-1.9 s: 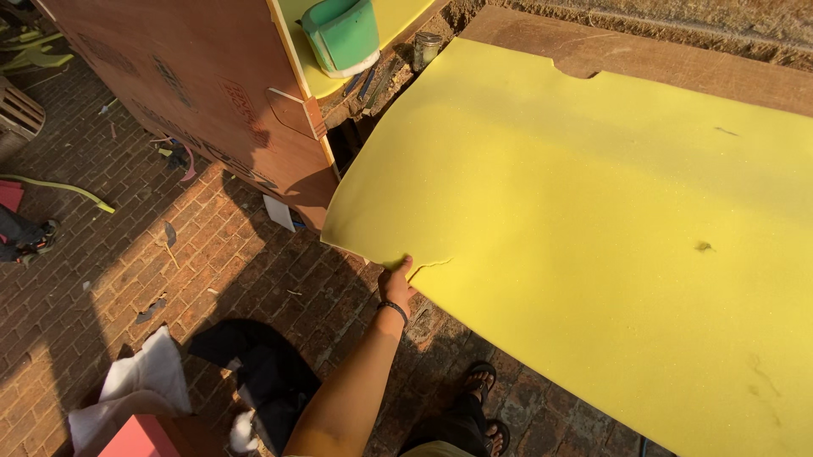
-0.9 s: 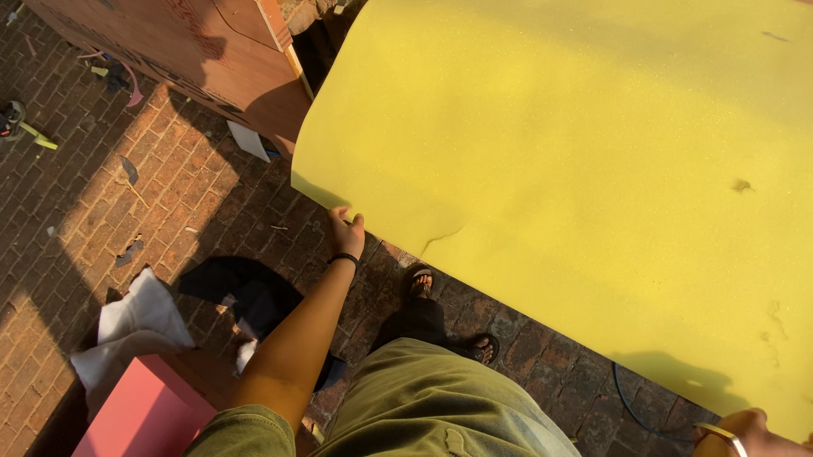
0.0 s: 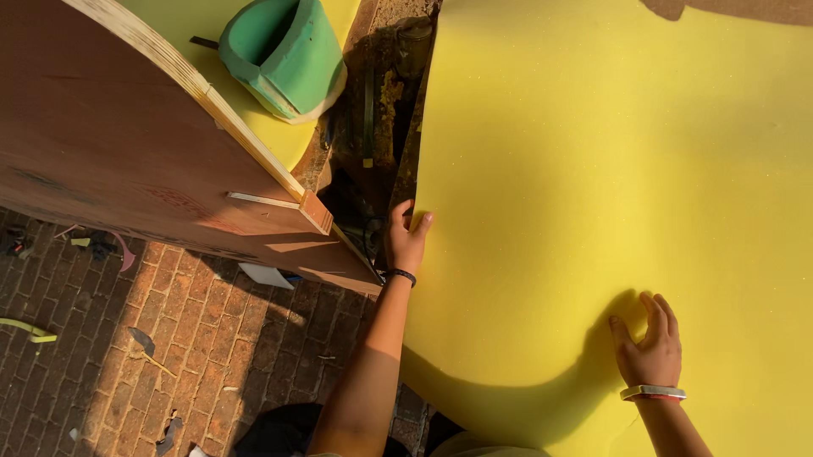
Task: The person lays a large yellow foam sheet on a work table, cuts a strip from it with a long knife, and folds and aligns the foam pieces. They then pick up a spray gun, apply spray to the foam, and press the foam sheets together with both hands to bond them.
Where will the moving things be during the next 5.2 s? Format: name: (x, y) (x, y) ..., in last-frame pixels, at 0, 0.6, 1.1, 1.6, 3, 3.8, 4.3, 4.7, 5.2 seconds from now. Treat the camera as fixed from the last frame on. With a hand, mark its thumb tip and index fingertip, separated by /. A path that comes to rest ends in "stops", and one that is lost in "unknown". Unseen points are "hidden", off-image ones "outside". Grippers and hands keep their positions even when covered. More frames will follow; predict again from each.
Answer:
large yellow foam sheet: (648, 209) (700, 263) (808, 256) (808, 256) (785, 259) outside outside outside outside
left hand: (429, 220)/(423, 217) (441, 239)/(407, 213) (665, 353)/(659, 294) outside outside outside outside outside outside
right hand: (611, 318)/(641, 295) (693, 391)/(725, 381) outside outside outside outside outside outside outside

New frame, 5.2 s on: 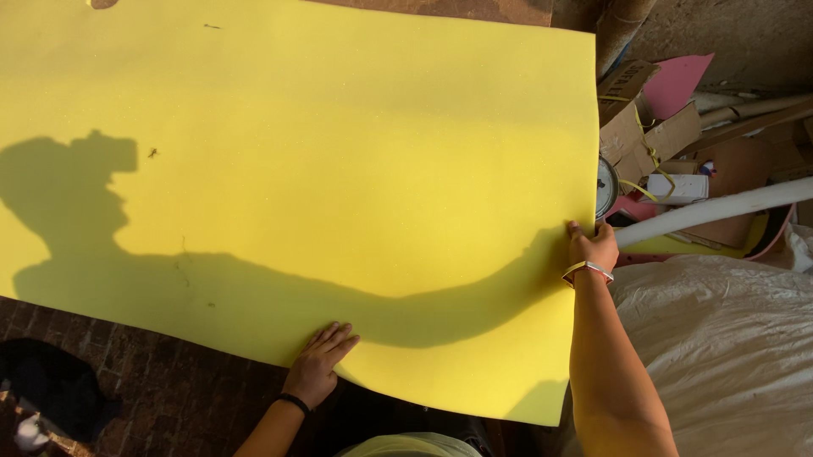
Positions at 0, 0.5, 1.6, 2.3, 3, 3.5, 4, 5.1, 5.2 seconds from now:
large yellow foam sheet: (267, 178) (269, 185) (248, 172) (242, 175) (178, 161) (119, 170) (143, 180) (179, 165) (179, 165)
left hand: (325, 362)/(356, 336) (320, 368)/(351, 344) (229, 293)/(204, 278) (203, 262)/(213, 265) (93, 289)/(108, 283) (29, 247)/(61, 254) (80, 245)/(88, 246) (12, 240)/outside (50, 216)/(38, 187)
right hand: (571, 222)/(591, 224) (572, 229)/(595, 232) (301, 290)/(303, 247) (291, 293)/(304, 235) (281, 257)/(301, 220) (146, 260)/(172, 222) (131, 269)/(167, 227) (132, 252)/(154, 219) (123, 237)/(143, 205)

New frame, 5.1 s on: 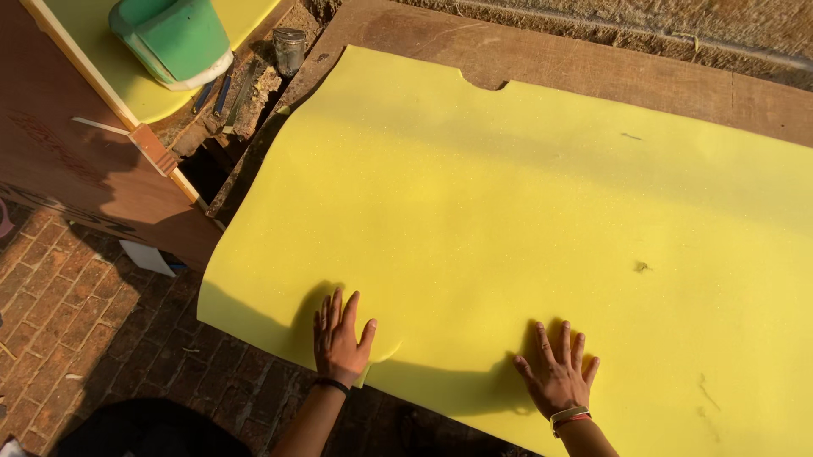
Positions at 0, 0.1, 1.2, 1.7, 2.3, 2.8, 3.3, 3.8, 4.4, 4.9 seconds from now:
large yellow foam sheet: (597, 273) (597, 273) (512, 233) (620, 307) stops
long metal knife: (240, 99) (240, 99) (240, 99) (240, 99) (337, 82) (441, 95) (340, 118) (345, 115) (421, 135) (462, 148)
left hand: (371, 322)/(353, 293) (420, 301)/(405, 264) (485, 186)/(476, 160) (283, 136)/(276, 128) (342, 161)/(335, 155) (402, 155)/(391, 166) (386, 153)/(380, 160) (384, 153)/(381, 160) (376, 149)/(372, 150) (479, 182)/(467, 162)
right hand: (515, 360)/(539, 323) (509, 340)/(530, 305) (518, 188)/(530, 177) (395, 183)/(413, 154) (349, 154)/(360, 145) (474, 144)/(476, 146) (384, 137)/(384, 135) (395, 137)/(395, 139) (469, 153)/(468, 153) (520, 167)/(511, 164)

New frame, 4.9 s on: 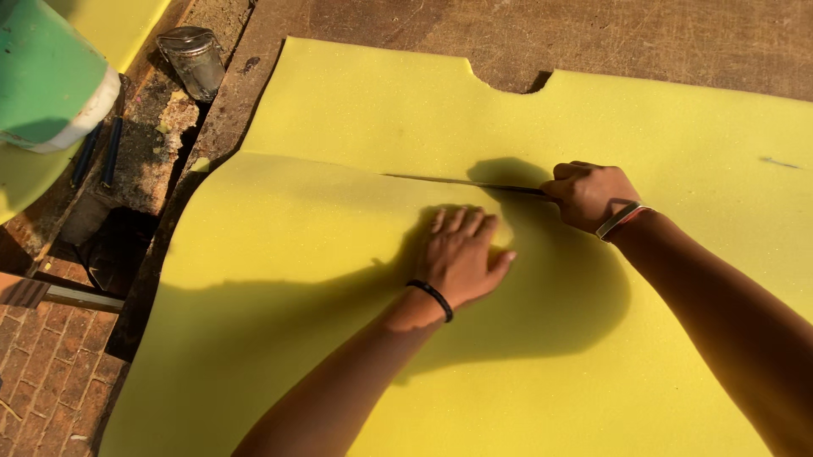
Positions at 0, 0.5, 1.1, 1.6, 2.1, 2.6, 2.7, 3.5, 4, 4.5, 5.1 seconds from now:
long metal knife: (480, 185) (634, 213) outside outside outside outside outside hidden outside outside outside
yellow foam strip: hidden hidden hidden hidden hidden outside outside outside outside (669, 119) (693, 170)
left hand: (510, 253)/(489, 214) (564, 252)/(547, 239) (687, 289)/(652, 239) outside outside outside outside outside outside (799, 304)/(745, 262) (811, 296)/(734, 216)
right hand: (573, 202)/(556, 195) (737, 224)/(718, 222) outside outside outside outside outside outside outside outside outside

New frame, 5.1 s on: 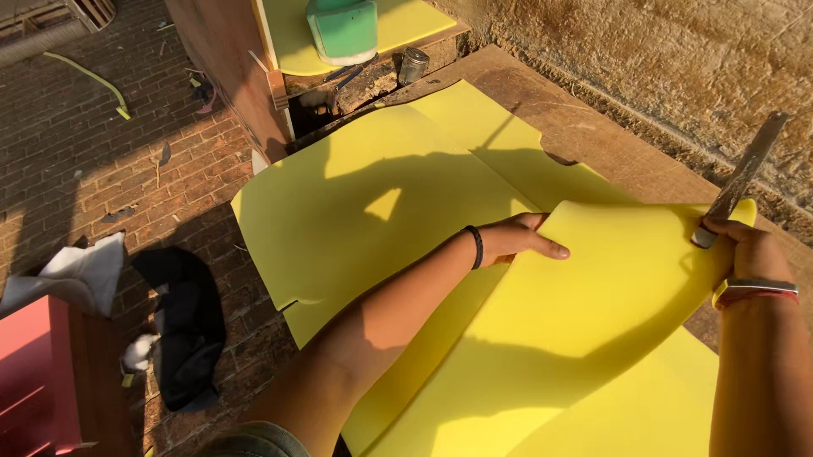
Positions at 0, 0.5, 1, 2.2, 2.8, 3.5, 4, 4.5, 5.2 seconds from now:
long metal knife: (741, 178) (574, 115) (466, 74) (498, 29) (480, 140) (465, 120) (475, 122) (418, 141) (501, 204)
yellow foam strip: (610, 267) (498, 72) (417, 116) (414, 48) (390, 112) (365, 98) (444, 65) stops
left hand: (561, 258)/(571, 240) (418, 147)/(428, 149) (263, 195)/(273, 196) (403, 181)/(406, 149) (296, 200)/(290, 183) (269, 205)/(267, 184) (431, 175)/(435, 164) (428, 178)/(429, 171) (426, 171)/(430, 162)
right hand: (719, 216)/(711, 214) (548, 67)/(547, 65) (447, 108)/(450, 111) (486, 55)/(484, 61) (469, 136)/(473, 138) (450, 152)/(454, 153) (475, 171)/(480, 171) (446, 166)/(446, 166) (526, 224)/(530, 226)

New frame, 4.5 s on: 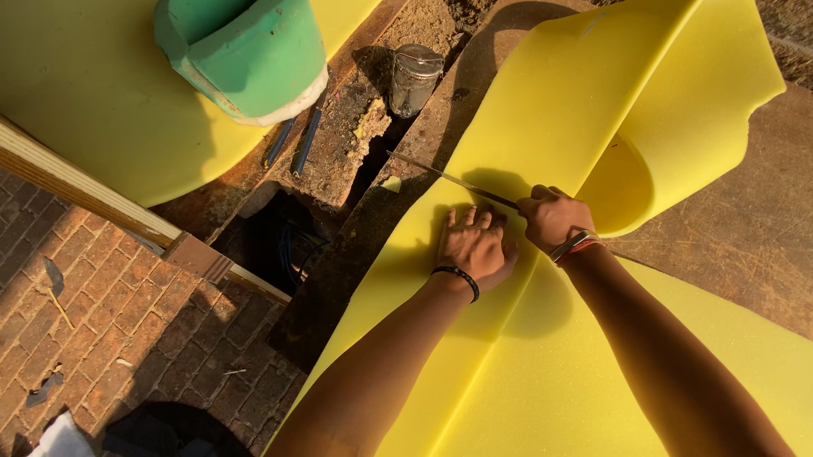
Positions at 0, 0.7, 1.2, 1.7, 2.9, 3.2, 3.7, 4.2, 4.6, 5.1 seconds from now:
long metal knife: (460, 183) (636, 246) (593, 30) (734, 147) (542, 145) (525, 138) (679, 47) outside (606, 43) (470, 161)
yellow foam strip: (572, 102) (572, 102) (625, 60) (776, 134) (417, 295) (414, 299) (440, 275) (447, 257) (436, 279) (436, 279)
left hand: (508, 245)/(494, 224) (510, 243)/(499, 215) (515, 245)/(503, 215) (574, 268)/(562, 229) outside outside (480, 297)/(464, 247) (481, 293)/(466, 243) (508, 259)/(487, 207) (515, 244)/(491, 196)
right hand: (530, 216)/(526, 212) (715, 285)/(719, 284) (568, 114)/(568, 119) (627, 248)/(618, 243) (501, 212)/(503, 206) (498, 219)/(500, 218) (603, 143)/(601, 144) (561, 87)/(559, 87) (613, 139)/(615, 141) (536, 181)/(534, 180)

